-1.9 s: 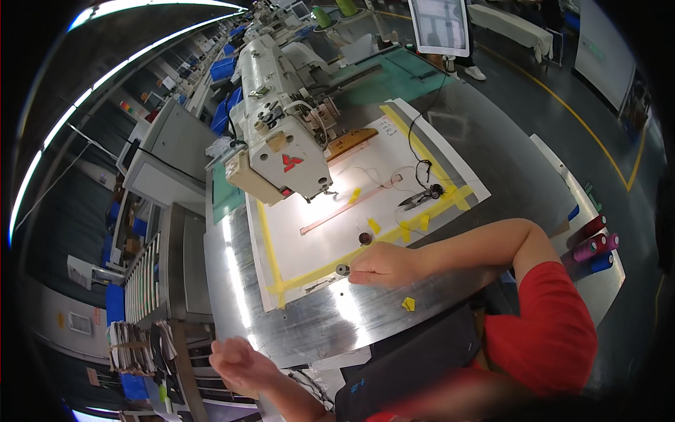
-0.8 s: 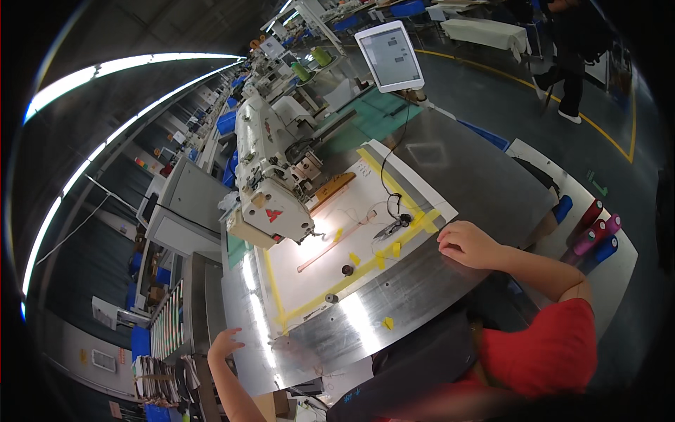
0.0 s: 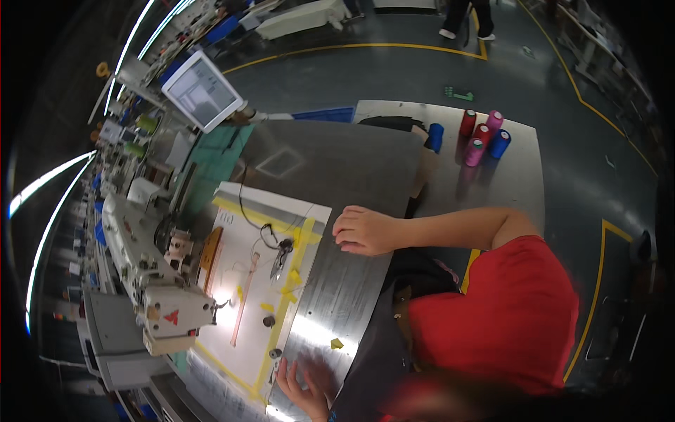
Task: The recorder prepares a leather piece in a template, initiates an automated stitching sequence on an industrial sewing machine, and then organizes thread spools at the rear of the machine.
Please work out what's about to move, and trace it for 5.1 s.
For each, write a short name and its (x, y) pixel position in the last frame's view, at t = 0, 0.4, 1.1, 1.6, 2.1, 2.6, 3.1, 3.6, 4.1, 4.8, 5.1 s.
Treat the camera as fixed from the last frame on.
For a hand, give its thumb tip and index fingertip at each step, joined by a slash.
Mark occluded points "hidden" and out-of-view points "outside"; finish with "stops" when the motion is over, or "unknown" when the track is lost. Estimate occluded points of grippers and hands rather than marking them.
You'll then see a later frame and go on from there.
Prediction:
large blue thread spool: (435, 137) (435, 137) (449, 154) (477, 137) (556, 130) (632, 205) (619, 122) (567, 67) (479, 18) outside outside
metal thread snips on a cord: (281, 261) (281, 261) (281, 261) (281, 261) (227, 246) outside (394, 35) (436, 36) (449, 73) (298, 137) (188, 122)
left hand: (305, 368)/(296, 361) (340, 290)/(341, 278) (394, 280)/(393, 270) (303, 278)/(289, 266) (237, 248)/(232, 247) outside (369, 38)/(368, 40) (430, 45)/(424, 41) (452, 83)/(441, 83) (310, 142)/(295, 151) (190, 123)/(178, 140)
right hand: (349, 247)/(347, 241) (354, 240)/(354, 234) (449, 148)/(442, 142) (486, 140)/(479, 126) (566, 119)/(540, 133) (635, 196)/(624, 200) (623, 116)/(611, 119) (567, 61)/(557, 63) (483, 18)/(467, 21) outside outside

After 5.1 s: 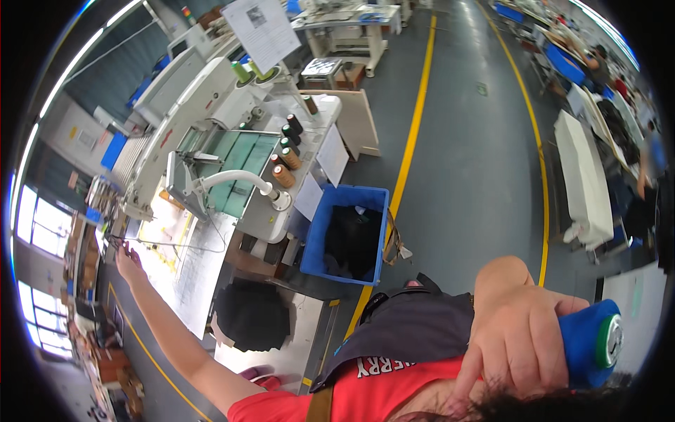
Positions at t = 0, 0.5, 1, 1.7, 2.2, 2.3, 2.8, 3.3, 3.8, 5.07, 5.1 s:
large blue thread spool: (585, 343) (465, 35) (278, 119) (254, 145) stops
metal thread snips on a cord: (118, 244) (95, 164) (145, 93) (80, 152) (231, 140) (248, 130) (301, 105) (295, 116) (278, 105) hidden hidden
small light green thread spool: (241, 72) (241, 72) (241, 72) (241, 72) (241, 72) (241, 72) (241, 72) (230, 63) (260, 111) (314, 160) (315, 164)
left hand: (119, 244)/(119, 238) (89, 179)/(89, 177) (141, 103)/(136, 105) (84, 152)/(85, 157) (225, 141)/(224, 141) (241, 131)/(238, 131) (245, 107)/(239, 108) (242, 63)/(229, 67) (274, 115)/(268, 116) (318, 155)/(313, 163) (317, 160)/(312, 169)
right hand: (600, 308)/(549, 399) (481, 37)/(486, 82) (276, 132)/(272, 121) (266, 153)/(253, 142) (271, 120)/(258, 113) (262, 121)/(250, 114) (294, 111)/(304, 118) (285, 119)/(284, 131) (272, 108)/(268, 117) (305, 141)/(312, 144) (306, 141)/(313, 144)

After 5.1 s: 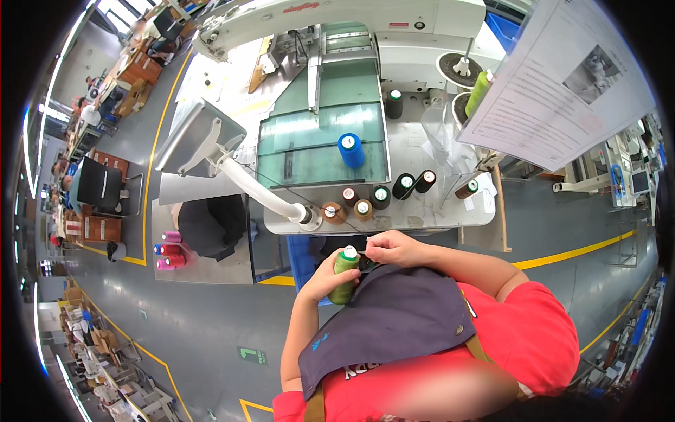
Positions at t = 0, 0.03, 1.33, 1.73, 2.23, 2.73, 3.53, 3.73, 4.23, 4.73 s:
large blue thread spool: (351, 151) (351, 151) (351, 151) (351, 151) (351, 151) (349, 137) (337, 148) (335, 145) (363, 124) (484, 39)
metal thread snips on a cord: hidden hidden hidden hidden hidden (406, 201) (378, 178) (363, 184) (449, 200) (452, 112)
small light green thread spool: (344, 275) (341, 275) (272, 221) (273, 211) (274, 196) stops
left hand: (358, 271)/(356, 255) (353, 270)/(350, 255) (282, 218)/(269, 211) (282, 200)/(268, 195) (286, 229)/(281, 228) (355, 138)/(340, 123) (319, 139)/(333, 140) (313, 139)/(331, 139) (363, 103)/(366, 99) (495, 58)/(486, 29)
right hand: (367, 255)/(370, 261) (368, 254)/(371, 260) (390, 243)/(395, 241) (386, 244)/(391, 243) (385, 238)/(393, 242) (394, 199)/(386, 212) (354, 180)/(350, 176) (350, 185)/(346, 192) (429, 196)/(421, 203) (438, 100)/(426, 105)

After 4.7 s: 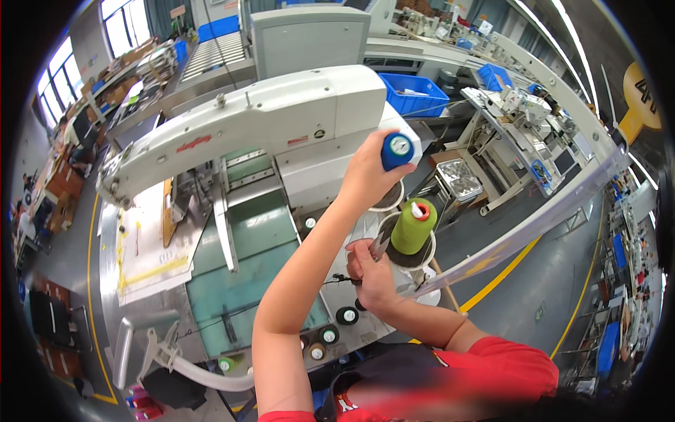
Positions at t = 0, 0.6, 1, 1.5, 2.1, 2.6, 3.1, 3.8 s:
large blue thread spool: (397, 152) (378, 172) (378, 172) (378, 172) (378, 172) hidden hidden hidden
metal thread snips on a cord: (377, 250) (376, 252) (366, 270) (388, 331) (426, 395) (477, 312) (487, 319) (431, 300)
left hand: (410, 170)/(396, 135) (448, 140)/(445, 130) (423, 147)/(426, 157) (326, 334)/(328, 335) (420, 377)/(425, 372) (361, 336)/(353, 334) (353, 324)/(348, 324) (365, 319)/(364, 323)
right hand: (358, 243)/(347, 250) (359, 242)/(352, 250) (349, 264)/(342, 270) (367, 335)/(356, 337) (411, 405)/(408, 402) (468, 311)/(461, 327) (480, 306)/(466, 313) (428, 294)/(410, 306)

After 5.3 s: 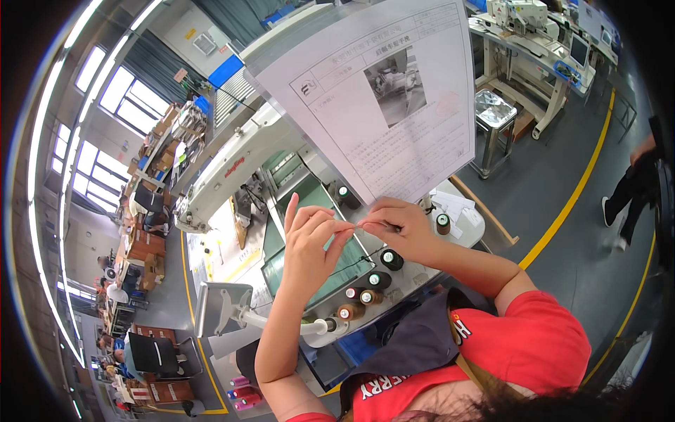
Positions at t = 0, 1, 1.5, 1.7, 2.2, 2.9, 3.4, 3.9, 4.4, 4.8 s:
metal thread snips on a cord: (391, 226) (369, 220) (376, 223) (379, 206) (373, 195) (365, 217) (375, 192) (386, 198) (386, 193) (393, 189)
left hand: (349, 230)/(347, 227) (341, 207)/(341, 203) (341, 202)/(345, 202) (339, 208)/(340, 208) (341, 218)/(340, 216) (341, 216)/(342, 213) (347, 213)/(348, 216) (337, 211)/(337, 215) (340, 210)/(340, 211) (342, 207)/(341, 205)
right hand: (368, 234)/(364, 224) (356, 207)/(344, 198) (358, 207)/(349, 201) (353, 207)/(352, 202) (344, 208)/(342, 200) (353, 212)/(350, 207) (354, 208)/(356, 206) (359, 213)/(352, 193) (361, 199)/(360, 196) (368, 193)/(373, 194)

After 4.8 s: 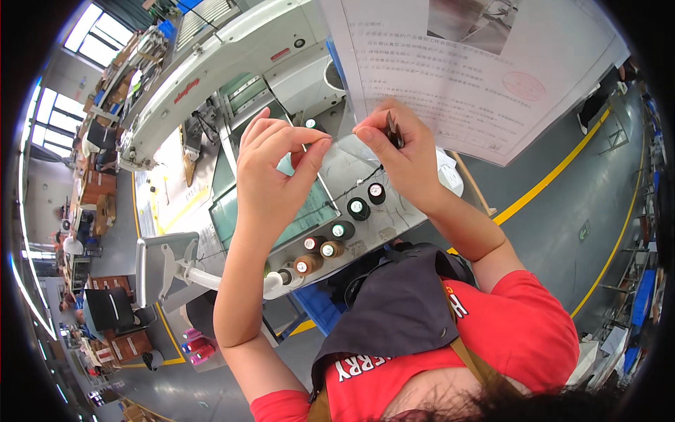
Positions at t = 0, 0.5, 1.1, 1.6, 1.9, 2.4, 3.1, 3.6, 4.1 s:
metal thread snips on a cord: (393, 131) (350, 184) (385, 186) hidden hidden hidden hidden (389, 238) hidden
black thread spool with green core: (314, 127) (314, 127) (314, 127) (326, 130) (308, 148) (293, 193) (307, 165) (315, 150) (315, 150)
left hand: (321, 144)/(320, 142) (324, 152)/(324, 149) (272, 138)/(273, 130) (323, 137)/(317, 121) (309, 164)/(282, 143) (296, 215)/(261, 191) (330, 146)/(329, 135) (327, 264)/(324, 260) (378, 355)/(376, 352)
right hand: (359, 131)/(364, 133) (359, 175)/(340, 195) (375, 190)/(374, 198) (380, 237)/(377, 232) (374, 239)/(371, 239) (372, 254)/(369, 254) (386, 243)/(381, 242) (389, 234)/(376, 244) (306, 225)/(306, 226)

